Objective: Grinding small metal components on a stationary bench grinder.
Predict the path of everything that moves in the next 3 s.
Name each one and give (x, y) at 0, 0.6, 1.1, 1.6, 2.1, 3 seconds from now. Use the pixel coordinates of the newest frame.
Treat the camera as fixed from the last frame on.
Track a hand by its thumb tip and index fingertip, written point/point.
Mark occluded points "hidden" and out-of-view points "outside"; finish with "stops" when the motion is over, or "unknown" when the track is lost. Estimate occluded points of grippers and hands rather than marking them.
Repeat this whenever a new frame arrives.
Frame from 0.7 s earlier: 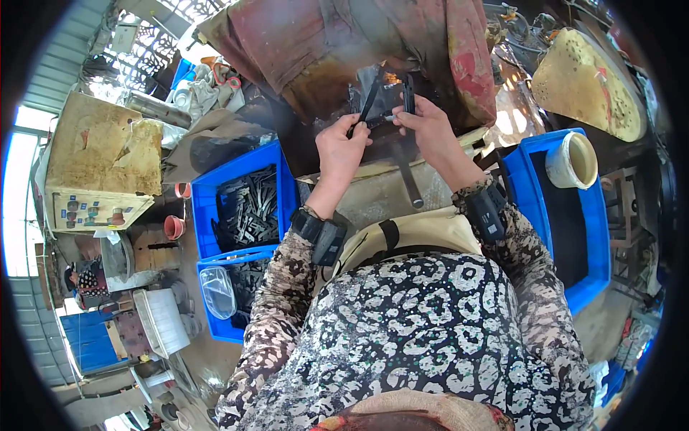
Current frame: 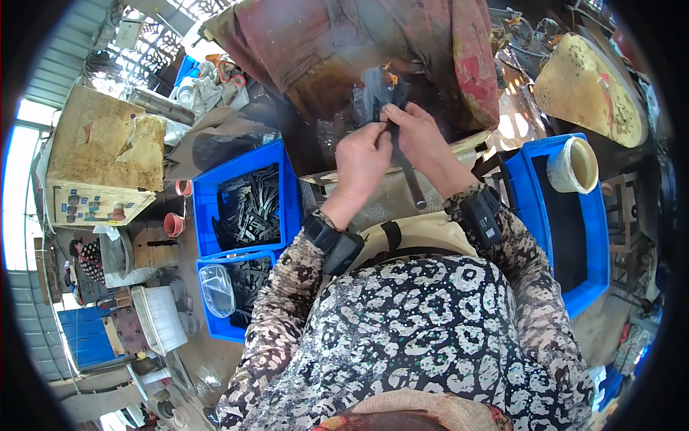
dark flat metal strip: (377, 114) (341, 104) (376, 119) (377, 120) hidden hidden
bunch of dark metal strips: (394, 127) (424, 136) (427, 198) (426, 206) (381, 51) (357, 7)
grinder clamp with metal lever: (410, 179) (410, 179) (407, 172) (407, 169) (367, 81) (367, 56)
left hand: (384, 134)/(381, 126) (338, 120)/(344, 105) (356, 128)/(372, 118) (353, 129)/(371, 119) (340, 134)/(342, 126) (344, 137)/(344, 133)
right hand: (391, 111)/(385, 107) (411, 154)/(410, 148) (415, 223)/(410, 193) (421, 216)/(411, 194) (368, 70)/(374, 54) (343, 21)/(354, 18)

